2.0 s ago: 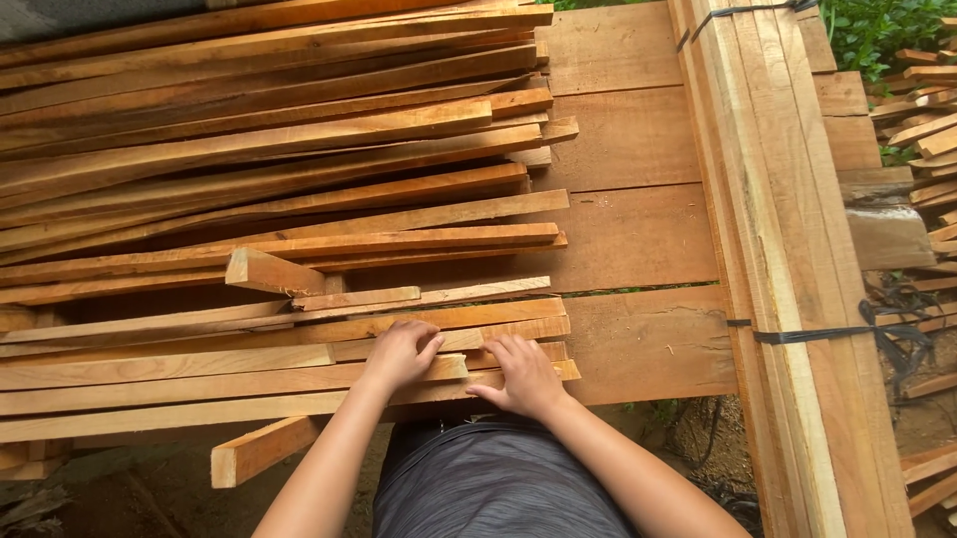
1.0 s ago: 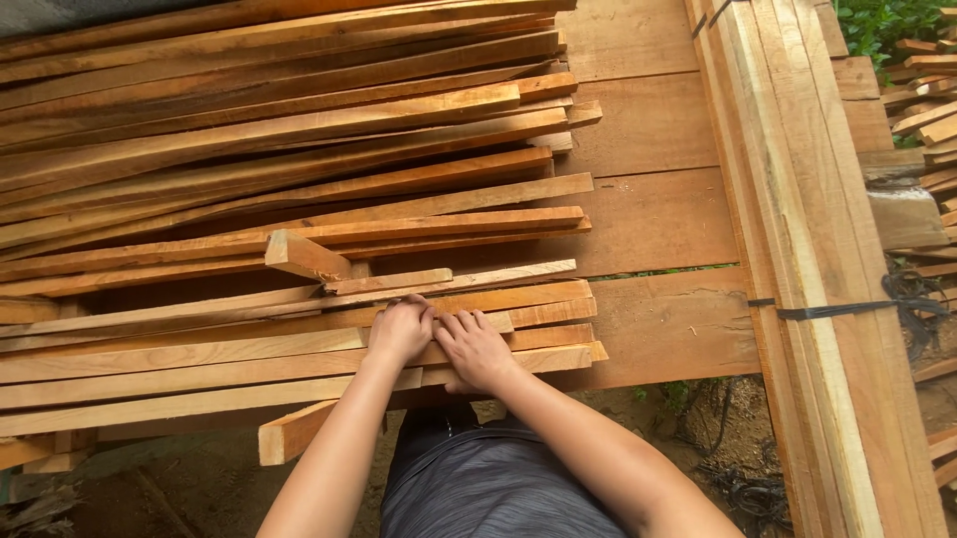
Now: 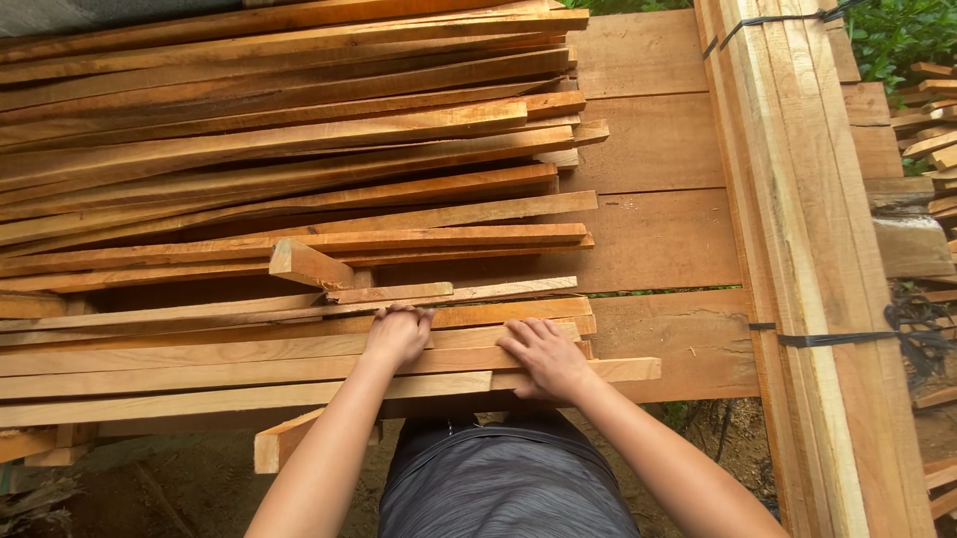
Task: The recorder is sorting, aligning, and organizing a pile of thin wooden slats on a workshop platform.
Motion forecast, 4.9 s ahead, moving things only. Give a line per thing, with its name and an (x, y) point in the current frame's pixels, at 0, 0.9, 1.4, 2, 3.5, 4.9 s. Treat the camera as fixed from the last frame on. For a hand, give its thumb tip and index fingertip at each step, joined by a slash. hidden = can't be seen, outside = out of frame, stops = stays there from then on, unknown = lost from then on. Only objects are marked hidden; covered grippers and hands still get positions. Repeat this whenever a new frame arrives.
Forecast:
pinkish wooden slat: (232, 372) (283, 367) stops
light grained wooden slat: (187, 354) (242, 352) (234, 345) stops
tan wooden slat: (501, 381) (542, 357) (477, 368) stops
light brown wooden slat: (464, 338) (510, 317) stops
right hand: (516, 393)/(501, 334) (677, 300)/(646, 309) (621, 309)/(605, 313) (616, 313)/(628, 302) (599, 320)/(597, 336) (613, 265)/(570, 286)

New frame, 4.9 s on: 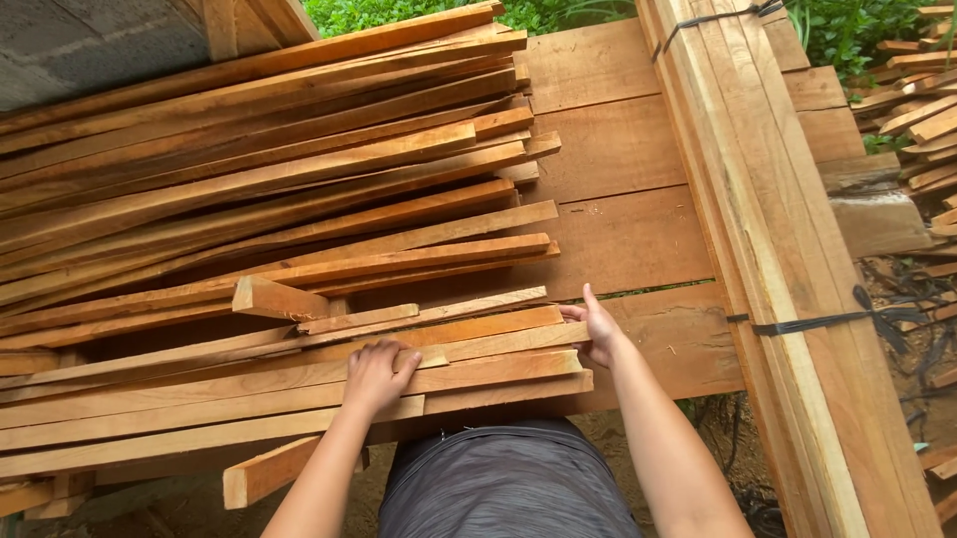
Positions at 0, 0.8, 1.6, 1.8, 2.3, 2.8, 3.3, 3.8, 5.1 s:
pinkish wooden slat: (254, 405) (254, 405) (254, 405) (254, 405) (260, 394) (280, 395) (288, 400) (288, 397) (266, 406)
tan wooden slat: (456, 400) (456, 400) (449, 383) stops
left hand: (417, 357)/(403, 350) (425, 366)/(403, 350) (420, 366)/(405, 348) (423, 386)/(397, 344) (414, 419)/(397, 340) (428, 418)/(406, 338) (427, 418)/(407, 344) (427, 417)/(404, 342) (417, 369)/(414, 341)
right hand: (587, 285)/(548, 308) (556, 296)/(561, 310) (574, 328)/(556, 342) (588, 320)/(573, 326) (477, 366)/(487, 341) (491, 378)/(495, 351) (611, 298)/(580, 312) (598, 291)/(566, 307) (410, 404)/(409, 385)

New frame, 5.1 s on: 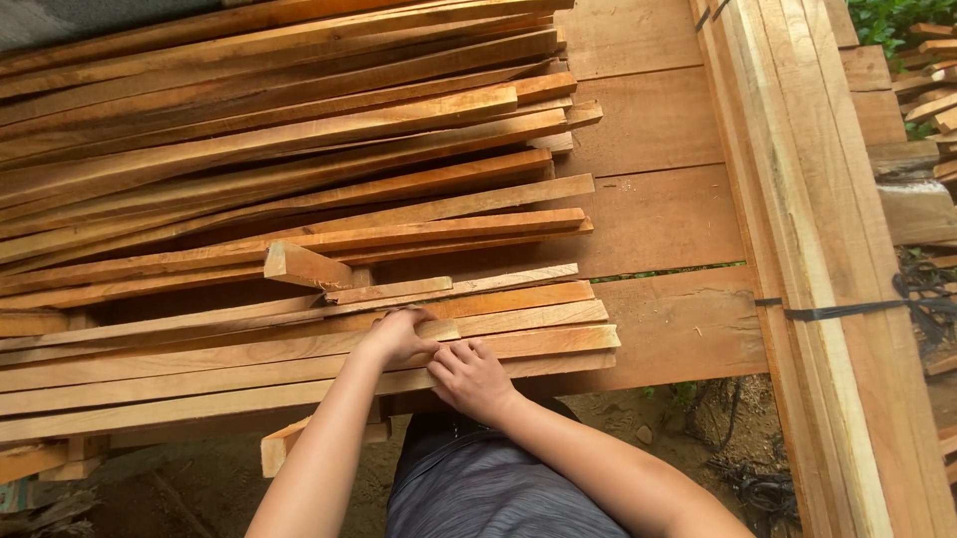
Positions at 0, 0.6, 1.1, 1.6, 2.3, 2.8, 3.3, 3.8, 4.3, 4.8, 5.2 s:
pale wooden slat: (224, 403) (285, 411) (270, 408) stops
light grained wooden slat: (217, 359) (232, 364) (239, 370) (235, 368) (243, 358) (253, 357) (270, 359) (328, 342) (322, 340) (270, 350) (183, 359)
left hand: (438, 348)/(433, 319) (443, 357)/(425, 320) (445, 358)/(423, 323) (440, 340)/(421, 326) (462, 341)/(429, 325) (457, 341)/(431, 328) (485, 346)/(469, 329) (597, 318)/(583, 299) (571, 323)/(542, 306) (488, 332)/(470, 309) (297, 350)/(290, 330)
right hand: (435, 384)/(434, 365) (583, 376)/(586, 354) (607, 362)/(609, 333) (601, 309)/(580, 299) (588, 299)/(570, 314) (586, 300)/(568, 308) (588, 293)/(566, 305) (583, 282)/(556, 300) (582, 283)/(562, 300) (571, 273)/(576, 265) (360, 363)/(362, 345)

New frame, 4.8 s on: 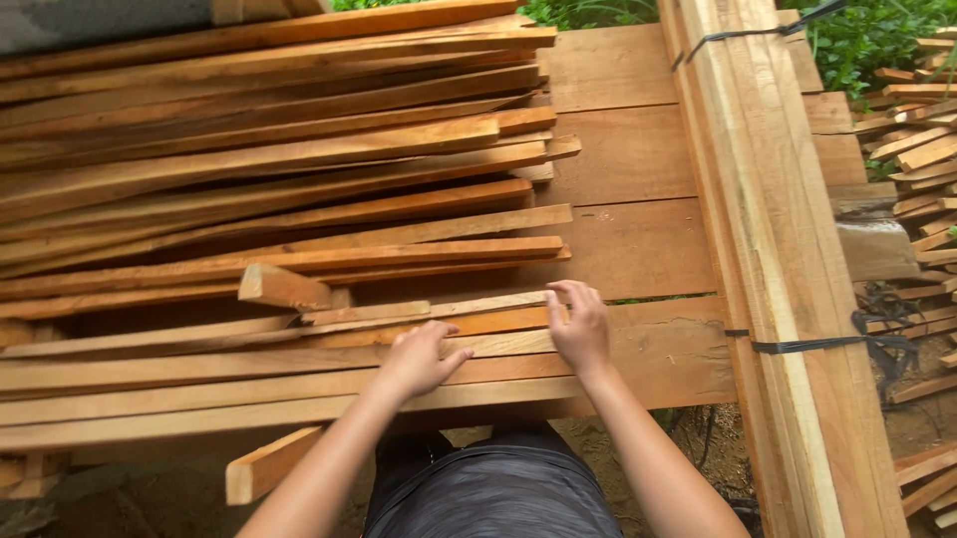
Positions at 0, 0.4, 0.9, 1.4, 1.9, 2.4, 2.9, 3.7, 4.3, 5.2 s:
light grained wooden slat: (247, 363) (158, 370) (141, 380) (111, 388) (93, 387) stops
wooden slat with dark knot: (202, 335) (202, 335) (202, 335) (202, 335) (202, 335) (202, 335) (202, 335) (200, 339) (193, 346) (218, 348)
thin whitish wooden slat: (277, 335) (277, 335) (277, 335) (277, 335) (277, 335) (277, 335) (277, 335) (277, 335) (254, 355) (241, 359)
left hand: (468, 352)/(451, 328) (276, 363)/(271, 342) (175, 371)/(164, 356) (138, 386)/(126, 363) (125, 394)/(116, 369) (113, 437)/(112, 365) (120, 451)/(118, 373) (127, 394)/(134, 365) (122, 346)/(130, 339) (134, 363)/(144, 342)
right hand: (551, 296)/(557, 288) (338, 378)/(342, 361) (311, 374)/(334, 357) (300, 368)/(334, 353) (129, 411)/(177, 359) (117, 416)/(176, 367) (120, 409)/(182, 377) (156, 355)/(216, 323) (139, 349)/(204, 328) (172, 359)/(228, 329)

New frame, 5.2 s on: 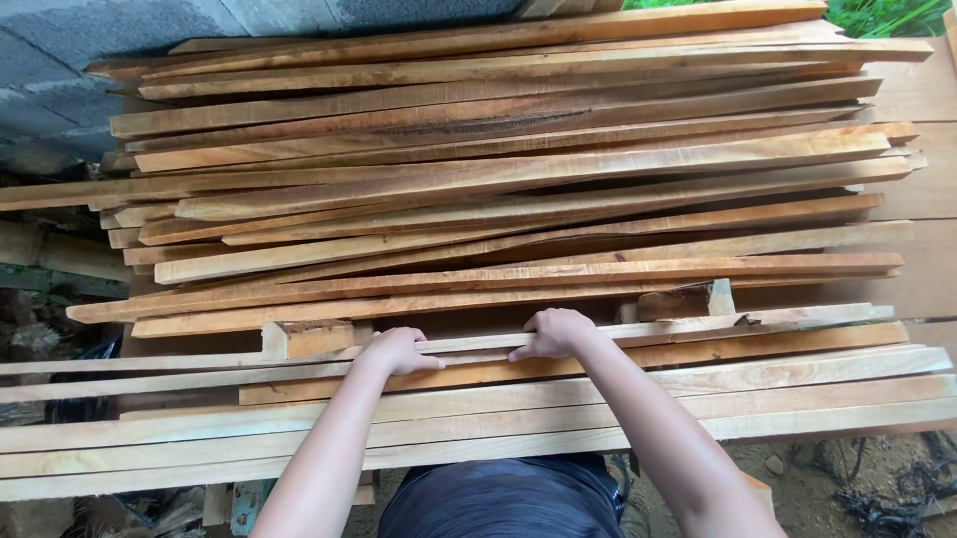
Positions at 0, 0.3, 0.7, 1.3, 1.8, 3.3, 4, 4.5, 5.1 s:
wooden slat with dark knot: (426, 348) (440, 352) (440, 363) (438, 367) (436, 365) (448, 370) stops
thin whitish wooden slat: (456, 359) (462, 363) (462, 378) (460, 379) (459, 379) hidden hidden hidden hidden
left hand: (447, 368)/(422, 345) (437, 376)/(421, 349) (446, 389)/(419, 357) (451, 382)/(426, 357) (449, 382)/(425, 358) (461, 395)/(427, 358) stops
right hand: (507, 362)/(528, 329) (508, 370)/(529, 332) (510, 380)/(533, 346) (512, 375)/(531, 350) (510, 378)/(528, 347) (510, 364)/(533, 349) (546, 366)/(567, 343) stops

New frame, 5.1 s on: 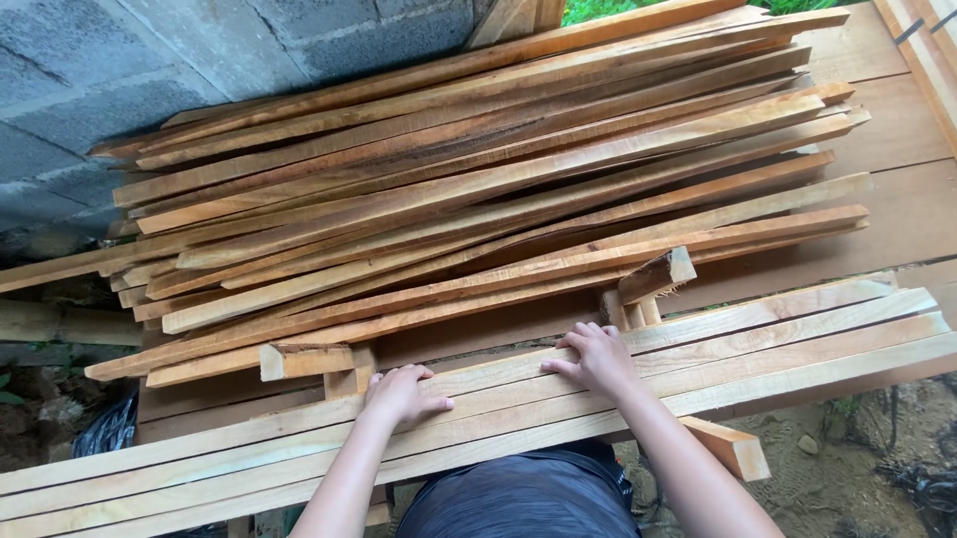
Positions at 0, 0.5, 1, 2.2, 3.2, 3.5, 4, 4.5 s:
pale wooden slat: (471, 451) (471, 451) (471, 451) (471, 451) (471, 451) (471, 451) (463, 445) (458, 423)
pinkish wooden slat: (468, 427) (468, 427) (468, 427) (468, 427) (468, 427) (468, 427) (460, 421) (455, 400)
light grained wooden slat: (465, 403) (465, 403) (465, 403) (465, 403) (465, 403) (465, 403) (458, 399) (453, 380)
wooden slat with dark knot: (449, 383) (450, 379) (449, 381) (446, 379) (446, 379) (446, 379) (447, 378) (442, 360)
left hand: (457, 406)/(429, 376) (455, 402)/(427, 372) (457, 401)/(429, 371) (456, 471)/(441, 386) (461, 471)/(466, 403) (421, 476)/(424, 478) (397, 427)/(412, 423) (383, 409)/(395, 414)
right hand: (543, 369)/(565, 349) (543, 368)/(560, 343) (540, 370)/(553, 350) (527, 375)/(558, 348) (490, 364)/(513, 350) (575, 433)/(574, 441) (639, 393)/(607, 385) (625, 367)/(596, 366)

